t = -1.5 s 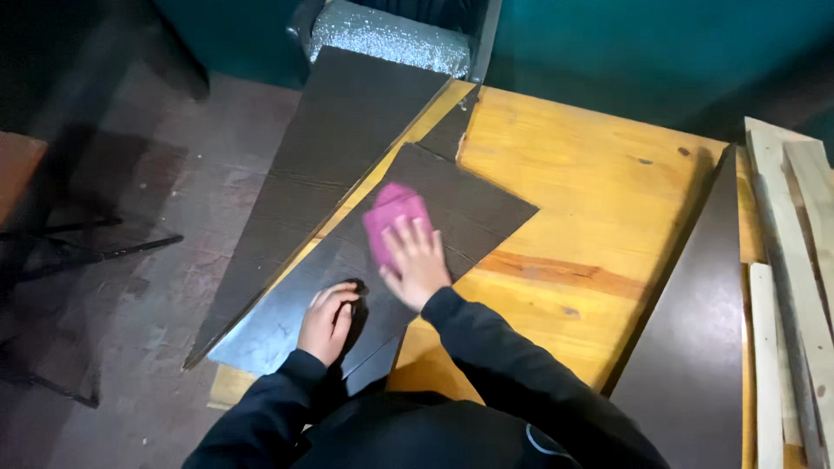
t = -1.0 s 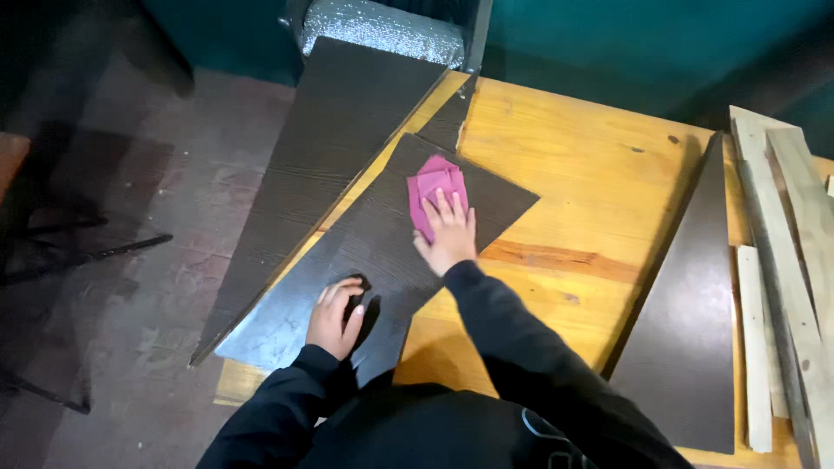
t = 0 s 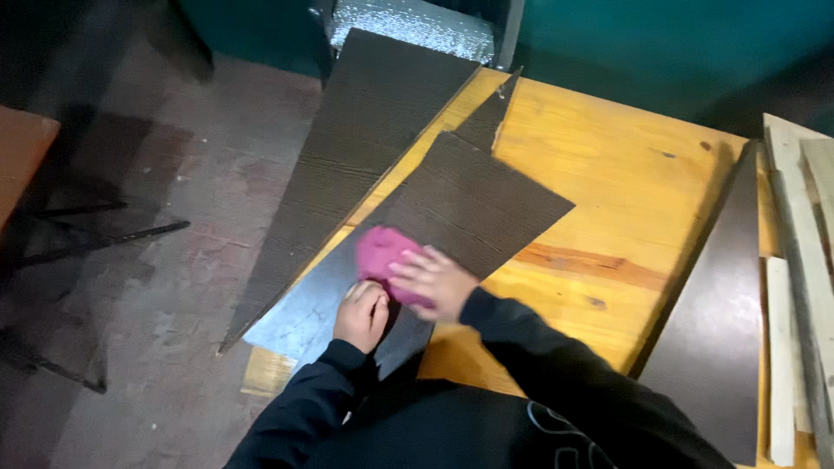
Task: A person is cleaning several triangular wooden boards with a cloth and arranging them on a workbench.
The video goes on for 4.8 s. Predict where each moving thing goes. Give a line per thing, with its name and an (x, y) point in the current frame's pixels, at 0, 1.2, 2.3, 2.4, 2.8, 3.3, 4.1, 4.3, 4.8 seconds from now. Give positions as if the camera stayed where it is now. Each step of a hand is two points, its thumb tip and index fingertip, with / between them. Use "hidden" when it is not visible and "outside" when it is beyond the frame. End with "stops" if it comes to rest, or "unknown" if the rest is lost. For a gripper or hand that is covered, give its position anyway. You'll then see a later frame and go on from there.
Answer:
pink cloth: (394, 263) (380, 260) (404, 238) (406, 239) (421, 208) (438, 213) (383, 266) (316, 348) (350, 288)
dark brown triangular board: (440, 242) (441, 245) (438, 248) (441, 249) (430, 264) (415, 275) stops
left hand: (383, 297)/(385, 302) (372, 291)/(380, 299) (383, 291)/(385, 292) (377, 293)/(383, 290) (361, 359)/(359, 355) (328, 388)/(331, 380) (273, 431)/(282, 421) (278, 428)/(285, 419) (268, 431)/(276, 419)
right hand: (414, 306)/(388, 279) (403, 302)/(382, 283) (411, 281)/(397, 250) (416, 279)/(401, 251) (414, 248)/(409, 216) (436, 253)/(429, 220) (369, 297)/(368, 267) (349, 393)/(315, 372) (354, 338)/(340, 299)

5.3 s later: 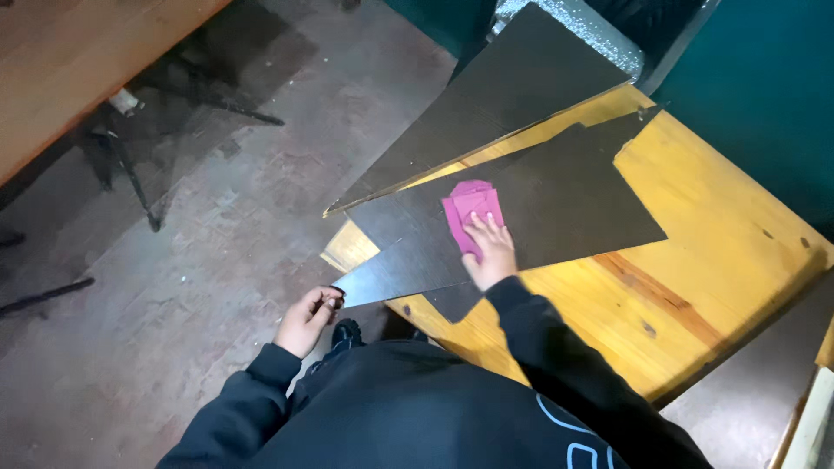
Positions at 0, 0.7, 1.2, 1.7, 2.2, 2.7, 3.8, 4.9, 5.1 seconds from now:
pink cloth: (474, 219) (375, 267) (372, 260) (383, 257) (477, 217) (461, 232) (473, 268) (689, 443) outside
left hand: (332, 303)/(341, 297) (308, 299)/(319, 295) (288, 294)/(298, 288) (280, 293)/(290, 286) (292, 288)/(304, 288) (362, 276)/(374, 275) (374, 271)/(384, 272) (668, 433)/(670, 430) (679, 423)/(682, 427)
right hand: (469, 253)/(463, 226) (391, 299)/(371, 287) (385, 291)/(366, 281) (396, 291)/(380, 279) (480, 254)/(470, 229) (461, 269)/(459, 247) (479, 300)/(471, 282) (689, 468)/(697, 464) outside

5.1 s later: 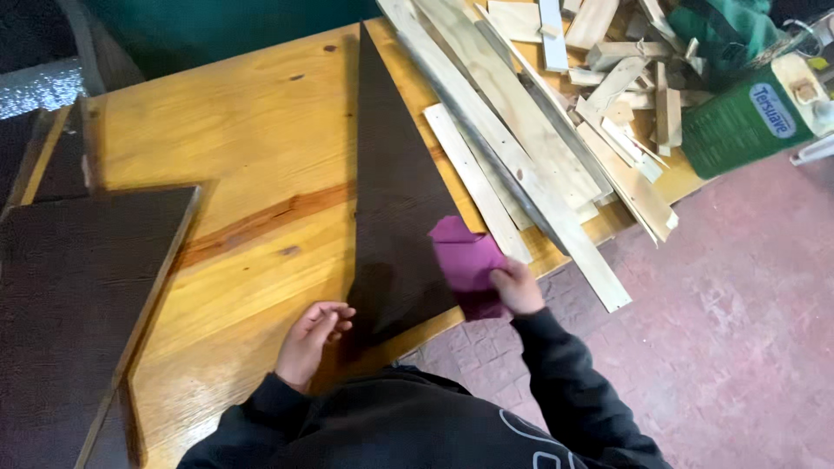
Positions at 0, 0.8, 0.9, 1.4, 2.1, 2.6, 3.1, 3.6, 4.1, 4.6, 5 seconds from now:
pink cloth: (469, 267) (517, 236) stops
dark brown triangular board: (81, 306) (81, 306) (81, 306) (81, 306) (103, 338) (128, 343) (210, 280) (275, 157) (317, 155) stops
left hand: (335, 313)/(346, 308) (178, 396)/(189, 382) (141, 422)/(153, 407) outside outside/(19, 462) outside/(53, 465) (125, 401)/(147, 417) (253, 243)/(249, 263) (305, 223)/(301, 241) (306, 224)/(300, 243) (305, 225)/(293, 243)
right hand: (495, 277)/(492, 279) (371, 286)/(360, 284) (329, 303)/(319, 302) (198, 372)/(182, 353) (146, 373)/(155, 369) (157, 363)/(167, 350) (237, 293)/(245, 293) (374, 236)/(369, 233) (445, 257)/(436, 255) (448, 261)/(440, 260) (447, 264)/(438, 260)

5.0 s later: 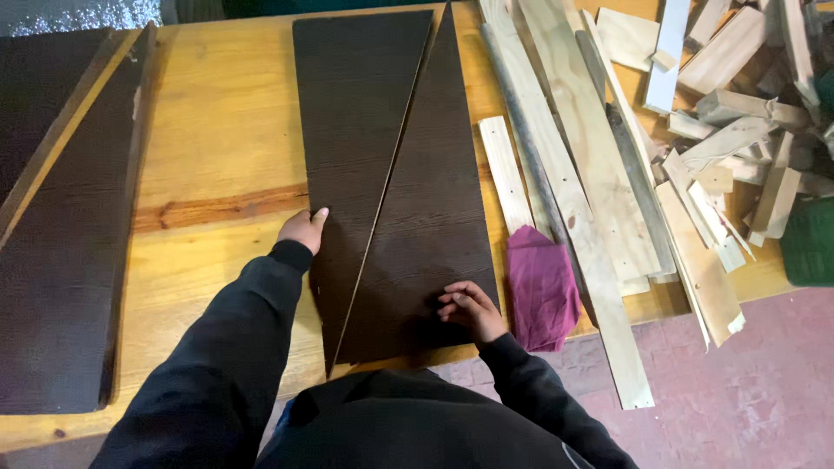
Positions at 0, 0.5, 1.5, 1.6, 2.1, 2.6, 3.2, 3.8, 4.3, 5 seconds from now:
pink cloth: (542, 289) (542, 289) (527, 289) (526, 289) (454, 266) (259, 298) (183, 308) (163, 196) (104, 164) (116, 135)
dark brown triangular board: (354, 141) (358, 136) (359, 118) stops
dark brown triangular board with chipped tip: (68, 276) (68, 276) (68, 276) (68, 276) (68, 276) (68, 276) (97, 276) (128, 283) (168, 283) (161, 263)
left hand: (325, 209)/(310, 222) (327, 206)/(309, 213) (435, 275)/(438, 281) (438, 268)/(439, 279) (389, 277)/(403, 272) (240, 336)/(238, 308) (62, 304)/(70, 288) (89, 314)/(69, 268) (80, 192)/(73, 172) (84, 174)/(77, 143)
right hand: (455, 296)/(447, 288) (452, 295)/(445, 290) (538, 289)/(556, 276) (534, 286)/(548, 279) (467, 260)/(480, 233) (266, 314)/(284, 282) (187, 309)/(197, 296) (163, 213)/(170, 187) (76, 200)/(97, 168) (101, 158)/(88, 120)

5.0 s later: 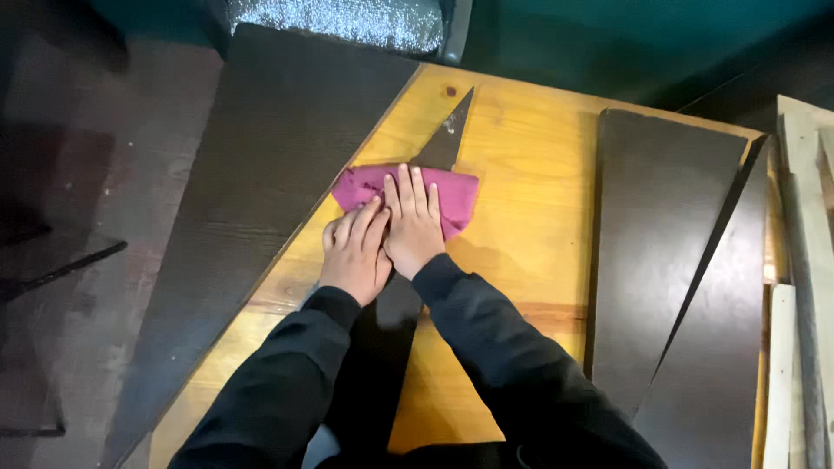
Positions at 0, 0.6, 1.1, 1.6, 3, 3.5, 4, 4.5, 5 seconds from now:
pink cloth: (407, 199) (440, 136) (429, 160) (438, 127) (441, 146) (418, 221) (417, 210) (431, 151) (423, 197)
dark brown triangular board with chipped tip: (378, 326) (381, 310) (378, 308) (378, 309) (377, 316) (377, 322) (380, 319) stops
left hand: (385, 248)/(388, 212) (388, 249)/(383, 217) (383, 246)/(378, 217) (381, 249)/(377, 218) (382, 248)/(381, 223) (384, 245)/(377, 229) (382, 244)/(377, 225) (384, 246)/(378, 234) (376, 242)/(373, 222)
right hand: (386, 221)/(387, 178) (404, 145)/(424, 105) (393, 172)/(410, 135) (402, 146)/(417, 96) (402, 162)/(433, 120) (387, 247)/(411, 204) (424, 188)/(409, 188) (415, 115)/(411, 135) (397, 191)/(397, 196)

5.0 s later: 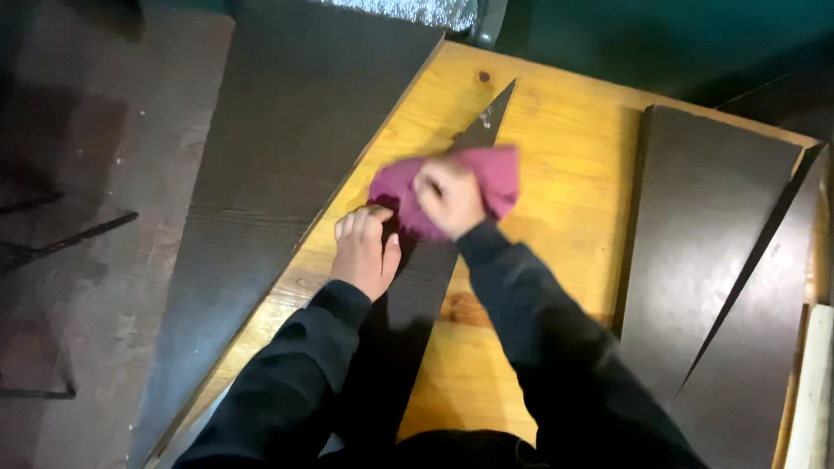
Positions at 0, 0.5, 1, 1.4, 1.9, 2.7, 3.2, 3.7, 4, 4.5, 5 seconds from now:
pink cloth: (446, 190) (446, 206) (449, 215) (456, 196) (456, 209) (429, 248) (392, 303) (387, 287) (395, 320) (379, 350) (381, 350)
dark brown triangular board with chipped tip: (394, 310) (389, 311) (384, 318) (382, 322) (379, 331) (363, 363) (359, 365) (358, 369) (356, 373) (345, 391) (349, 388)
left hand: (393, 236)/(391, 214) (392, 236)/(389, 216) (389, 233)/(383, 215) (390, 231)/(383, 212) (390, 233)/(383, 214) (365, 272)/(369, 254) (341, 316)/(342, 294) (336, 316)/(337, 304) (332, 318)/(335, 311) (331, 323)/(335, 315) (345, 328)/(340, 318)
right hand: (418, 182)/(417, 188) (397, 201)/(402, 201) (393, 210)/(391, 203) (405, 186)/(412, 183) (407, 207)/(412, 204) (391, 235)/(428, 199) (356, 317)/(352, 260) (351, 298)/(353, 242) (373, 343)/(348, 299) (348, 371)/(342, 332) (347, 360)/(349, 315)

